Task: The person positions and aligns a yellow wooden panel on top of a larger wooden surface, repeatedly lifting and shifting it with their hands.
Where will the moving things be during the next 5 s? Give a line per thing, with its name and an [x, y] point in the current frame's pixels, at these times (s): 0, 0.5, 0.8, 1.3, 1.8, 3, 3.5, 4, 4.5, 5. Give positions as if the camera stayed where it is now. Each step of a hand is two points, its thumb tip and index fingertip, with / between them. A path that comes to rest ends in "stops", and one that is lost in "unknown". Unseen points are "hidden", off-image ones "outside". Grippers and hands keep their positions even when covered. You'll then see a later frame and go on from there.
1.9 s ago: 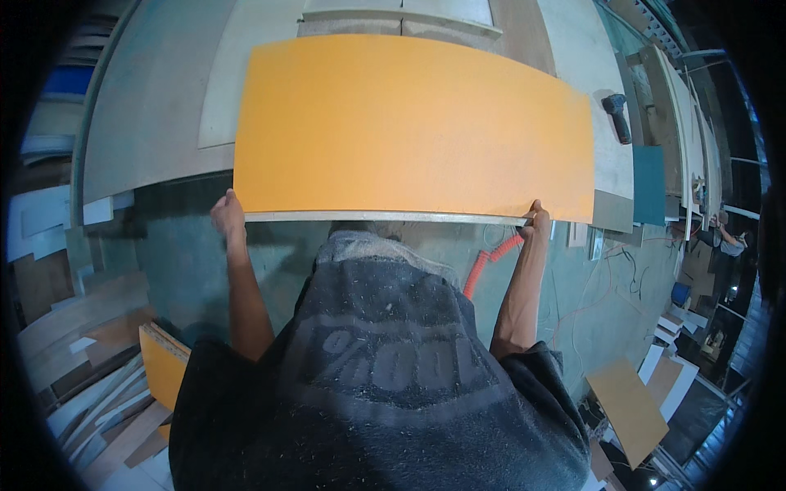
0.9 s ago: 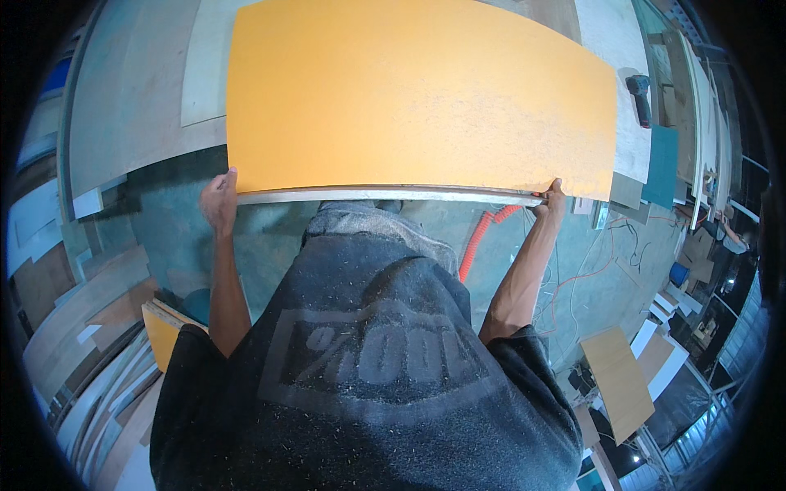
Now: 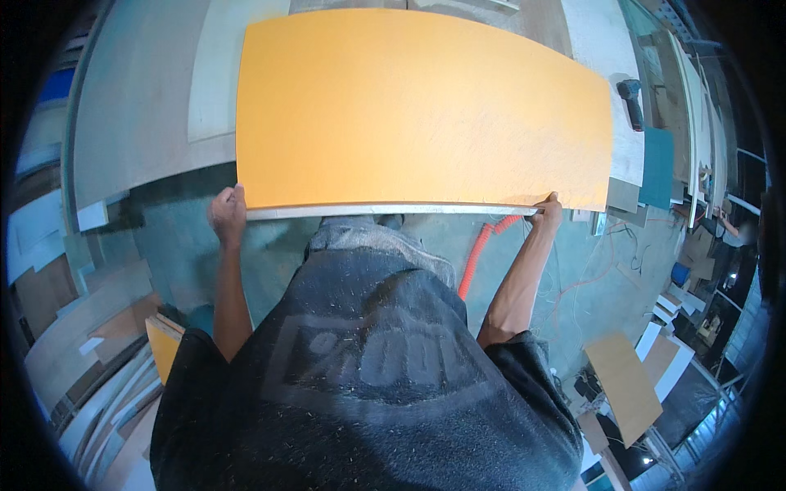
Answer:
yellow wooden panel: [421, 113] [434, 107] [434, 94] [435, 42] outside outside [423, 30] [434, 96] [425, 98] [422, 96]
wooden saw sled with fence rails: [391, 210] [393, 207] [394, 197] [401, 123] [396, 53] outside [389, 112] [390, 198] stops
left hand: [239, 187]/[234, 199] [369, 111]/[356, 77] [366, 101]/[354, 69] [366, 44]/[357, 17] outside outside [372, 37]/[359, 11] [372, 108]/[359, 74] [241, 166]/[231, 172] [241, 163]/[238, 171]
right hand: [554, 190]/[545, 188] [432, 214]/[432, 193] [431, 205]/[430, 183] [434, 138]/[433, 116] [431, 69]/[432, 54] outside [435, 127]/[433, 110] [431, 203]/[433, 186] [547, 178]/[540, 173] [548, 175]/[535, 166]

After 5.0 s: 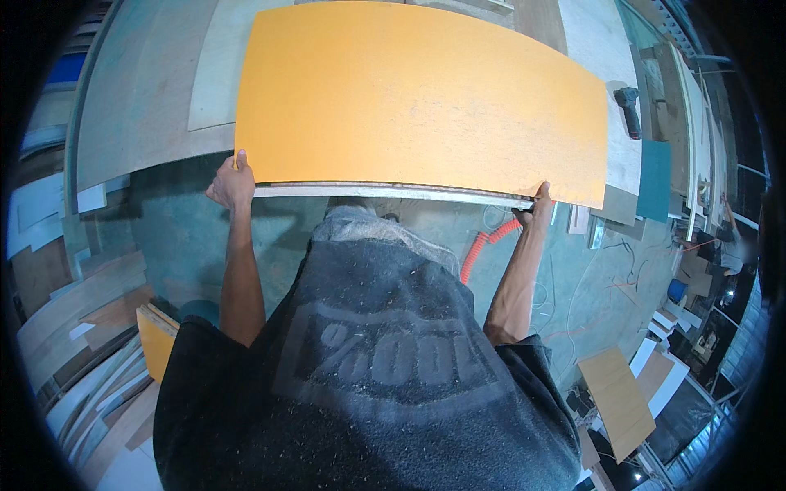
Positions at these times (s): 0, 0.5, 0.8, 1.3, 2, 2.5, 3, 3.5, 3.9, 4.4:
yellow wooden panel: [420, 98] [417, 102] [418, 104] [418, 104] [439, 99] [439, 56] [436, 22] outside outside outside
wooden saw sled with fence rails: [386, 191] [386, 191] [386, 191] [386, 191] [388, 194] [397, 137] [396, 88] [394, 20] outside outside
left hand: [241, 153]/[237, 161] [242, 159]/[237, 170] [245, 158]/[241, 174] [244, 162]/[239, 173] [374, 109]/[364, 75] [374, 65]/[367, 34] [377, 28]/[371, 3] outside outside outside
right hand: [545, 183]/[531, 174] [545, 188]/[535, 179] [546, 190]/[537, 182] [541, 188]/[534, 182] [422, 206]/[427, 181] [425, 155]/[430, 130] [430, 106]/[432, 86] [430, 35]/[435, 25] outside outside

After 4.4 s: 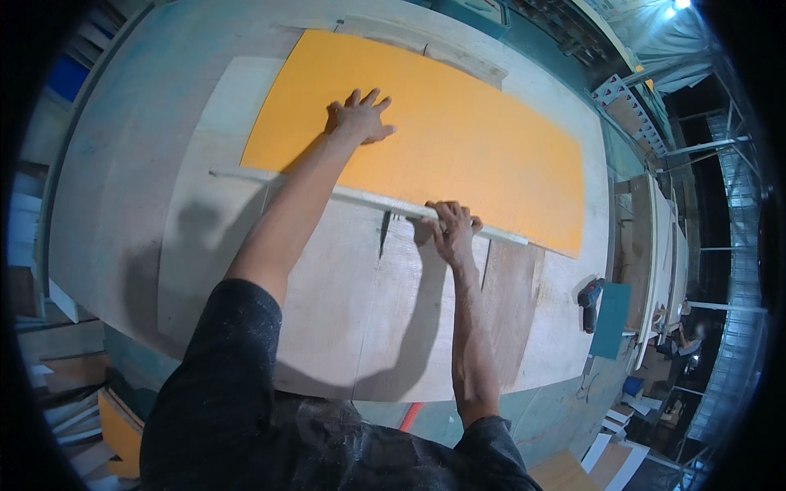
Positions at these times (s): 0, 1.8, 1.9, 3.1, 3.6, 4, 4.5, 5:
yellow wooden panel: [422, 133] [391, 341] [391, 341] [388, 345] [403, 346] [404, 368] [412, 339] [422, 272]
wooden saw sled with fence rails: [378, 203] [344, 432] [344, 432] [344, 432] [344, 432] [344, 432] [347, 413] [359, 348]
left hand: [393, 130]/[389, 99] [223, 363]/[222, 364] [222, 363]/[221, 364] [224, 369]/[222, 369] [229, 368]/[225, 369] [317, 364]/[306, 334] [339, 336]/[333, 302] [356, 258]/[354, 221]
right hand: [426, 221]/[431, 206] [496, 386]/[489, 378] [495, 386]/[488, 378] [490, 396]/[485, 388] [491, 396]/[489, 389] [381, 432]/[395, 416] [380, 415]/[382, 402] [396, 354]/[400, 338]

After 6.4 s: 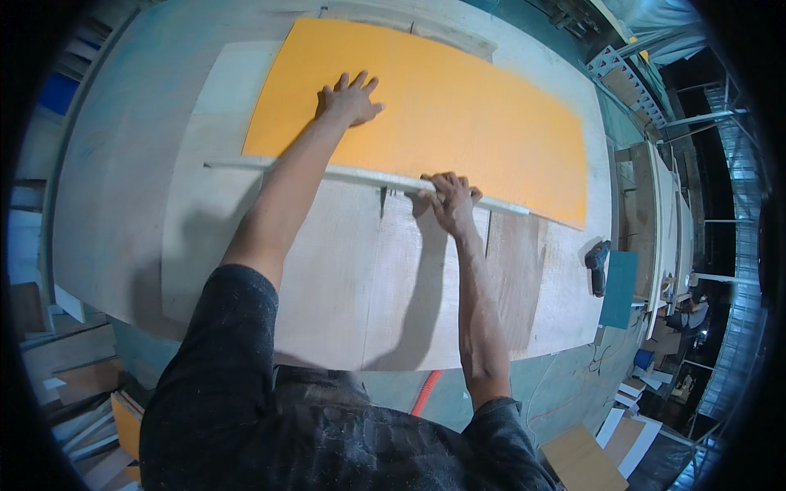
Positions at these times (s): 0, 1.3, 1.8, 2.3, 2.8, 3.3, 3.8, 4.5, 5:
yellow wooden panel: [425, 110] [422, 320] [409, 320] [405, 325] [397, 310] [400, 312] [399, 316] [414, 325] [421, 317]
wooden saw sled with fence rails: [375, 178] [365, 374] [352, 387] [350, 409] [350, 409] [350, 409] [350, 409] [350, 409] [358, 404]
left hand: [379, 106]/[373, 78] [251, 334]/[236, 322] [237, 334]/[231, 337] [237, 340]/[228, 338] [240, 342]/[225, 337] [246, 349]/[233, 339] [246, 350]/[234, 349] [253, 344]/[233, 329] unknown
right hand: [420, 195]/[424, 179] [498, 373]/[502, 372] [419, 397]/[425, 385] [471, 382]/[485, 379] [498, 350]/[492, 343] [503, 357]/[495, 351] [504, 362]/[497, 353] [484, 375]/[496, 374] [383, 401]/[390, 383]

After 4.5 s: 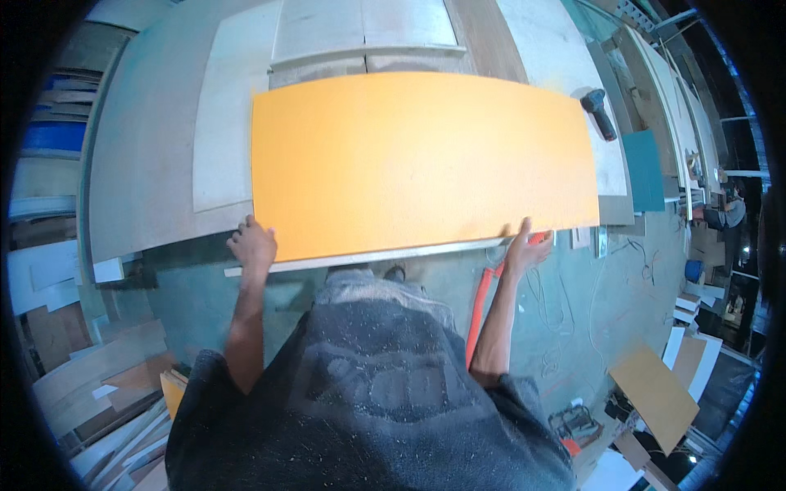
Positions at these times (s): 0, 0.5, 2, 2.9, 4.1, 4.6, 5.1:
yellow wooden panel: [425, 162] [430, 156] [396, 5] [411, 68] [421, 154] [425, 158] [416, 160]
wooden saw sled with fence rails: [378, 255] [385, 253] [361, 39] [367, 139] [376, 258] stops
right hand: [519, 221]/[534, 225] [414, 258]/[416, 230] [393, 51]/[398, 41] [408, 154]/[409, 137] [534, 212]/[526, 209] [529, 214]/[520, 210] [526, 214]/[519, 209]

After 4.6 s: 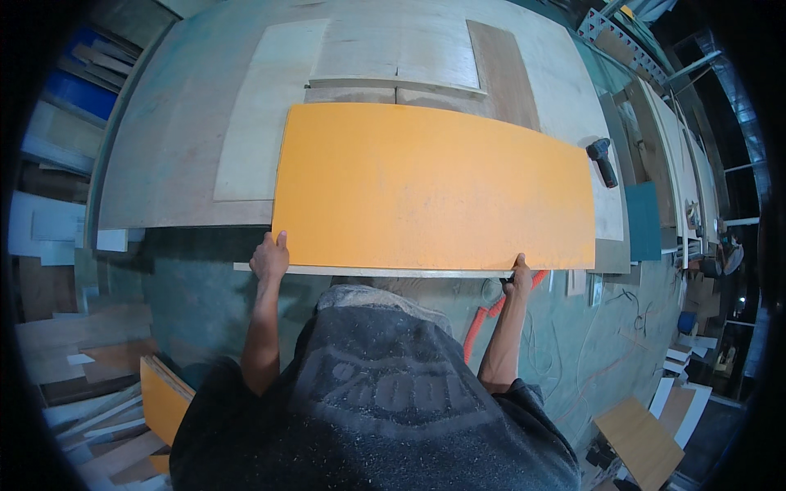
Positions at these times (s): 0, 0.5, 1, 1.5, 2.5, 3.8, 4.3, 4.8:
yellow wooden panel: [435, 188] [426, 189] [431, 191] [427, 194] [442, 172] [436, 56] [434, 39] [437, 104]
wooden saw sled with fence rails: [383, 273] [383, 273] [383, 273] [383, 273] [389, 250] [397, 80] [396, 65] [389, 158]
left hand: [283, 232]/[272, 240] [281, 228]/[270, 235] [286, 237]/[277, 237] [286, 242]/[275, 246] [368, 194]/[362, 162] [381, 54]/[376, 39] unknown
right hand: [525, 250]/[517, 246] [523, 251]/[516, 245] [527, 256]/[528, 251] [527, 259]/[526, 253] [422, 270]/[422, 243] [420, 98]/[425, 88] [420, 83]/[423, 77] [422, 179]/[424, 166]

